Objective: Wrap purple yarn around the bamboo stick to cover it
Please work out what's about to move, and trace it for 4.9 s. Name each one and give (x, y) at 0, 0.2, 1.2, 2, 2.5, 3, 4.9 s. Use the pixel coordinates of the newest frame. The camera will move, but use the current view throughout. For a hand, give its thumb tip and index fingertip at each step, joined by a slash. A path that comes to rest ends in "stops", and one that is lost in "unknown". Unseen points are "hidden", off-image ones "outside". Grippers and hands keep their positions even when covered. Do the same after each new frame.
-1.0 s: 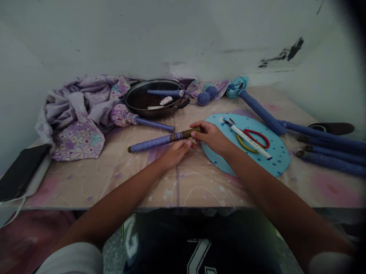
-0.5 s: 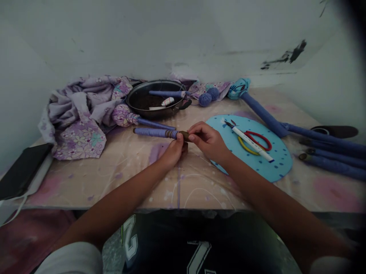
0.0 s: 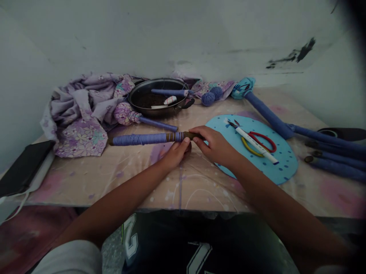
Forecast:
bamboo stick wrapped in purple yarn: (157, 139) (162, 133) (163, 127) (163, 130) (162, 137) (163, 139) (158, 133)
left hand: (189, 138)/(187, 149) (190, 137)/(186, 146) (180, 129)/(172, 138) (184, 130)/(182, 133) (187, 134)/(182, 134) (189, 136)/(184, 133) (183, 130)/(175, 136)
right hand: (194, 139)/(187, 135) (195, 143)/(188, 134) (198, 140)/(196, 137) (196, 132)/(197, 135) (199, 128)/(199, 133) (200, 128)/(202, 128) unknown

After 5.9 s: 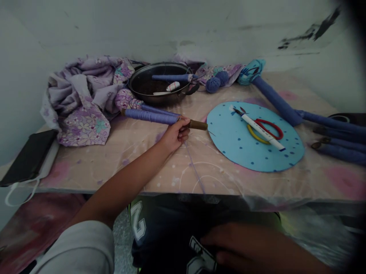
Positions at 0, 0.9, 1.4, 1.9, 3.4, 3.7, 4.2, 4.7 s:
bamboo stick wrapped in purple yarn: (165, 119) (169, 124) (169, 125) (171, 128) (166, 132) (166, 123) (162, 128) (164, 125)
left hand: (191, 120)/(186, 122) (199, 128)/(194, 123) (201, 129)/(200, 123) (201, 132)/(202, 126) (202, 136)/(204, 125) (201, 133)/(202, 131) (201, 131)/(203, 127) (201, 130)/(199, 127)

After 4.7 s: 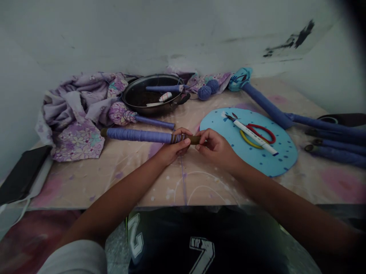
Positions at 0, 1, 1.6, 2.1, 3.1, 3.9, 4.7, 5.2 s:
bamboo stick wrapped in purple yarn: (154, 137) (165, 131) (161, 129) (163, 131) (161, 139) (158, 134) (165, 129) (163, 131)
left hand: (191, 140)/(190, 136) (186, 137)/(179, 133) (191, 135)/(187, 131) (190, 136)/(185, 131) (195, 142)/(188, 134) (190, 136)/(187, 134) (186, 133)/(183, 131) (190, 137)/(184, 132)
right hand: (195, 146)/(202, 141) (204, 133)/(207, 143) (199, 141)/(203, 136) (201, 140)/(206, 135) (201, 140)/(204, 136) (198, 136)/(199, 138) (203, 137)/(205, 136) (204, 140)/(206, 135)

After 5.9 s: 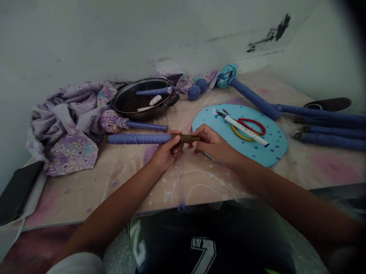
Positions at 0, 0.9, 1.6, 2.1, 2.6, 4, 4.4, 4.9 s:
left hand: (181, 137)/(179, 134) (180, 136)/(180, 133) (184, 140)/(181, 134) (181, 138)/(182, 134) (183, 139)/(183, 133) (182, 138)/(178, 136) (179, 135)/(177, 132) (173, 131)/(176, 131)
right hand: (191, 142)/(195, 136) (190, 142)/(192, 133) (190, 144)/(191, 136) (189, 143)/(192, 139) (196, 139)/(196, 135) (212, 227)/(198, 215) (184, 135)/(186, 135) (185, 137)/(189, 136)

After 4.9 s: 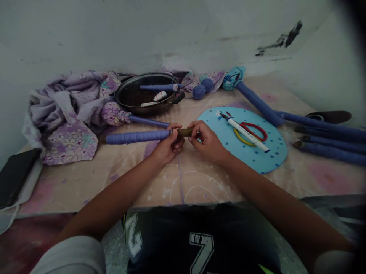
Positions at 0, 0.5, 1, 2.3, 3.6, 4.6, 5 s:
bamboo stick wrapped in purple yarn: (150, 136) (149, 140) (147, 137) (155, 131) (154, 130) (148, 146) (152, 133)
left hand: (178, 130)/(179, 130) (183, 135)/(179, 131) (184, 136)/(181, 131) (178, 130)/(177, 131) (181, 132)/(177, 134) (187, 139)/(187, 133) (188, 141)/(192, 133)
right hand: (188, 136)/(192, 136) (187, 134)/(190, 132) (189, 139)/(191, 133) (196, 132)/(198, 130) (187, 138)/(191, 135) (187, 141)/(190, 136) (191, 128)/(191, 141)

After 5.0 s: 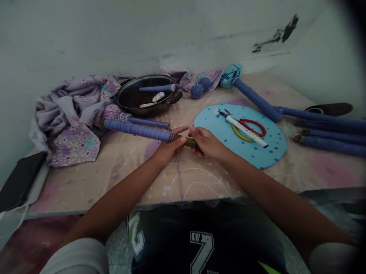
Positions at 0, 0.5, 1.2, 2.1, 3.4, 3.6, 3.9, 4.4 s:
bamboo stick wrapped in purple yarn: (150, 132) (147, 138) (146, 143) (152, 132) (166, 119) (161, 125) (156, 124) (155, 128)
left hand: (186, 138)/(190, 131) (184, 137)/(186, 132) (187, 140)/(190, 128) (180, 134)/(173, 132) (183, 129)/(180, 136) (182, 129)/(180, 136) stops
right hand: (188, 126)/(190, 139) (188, 128)/(189, 138) (188, 130)/(189, 134) (191, 129)/(192, 132) (186, 135)/(192, 135) (184, 138)/(188, 134) (187, 131)/(188, 136) (188, 130)/(189, 133)

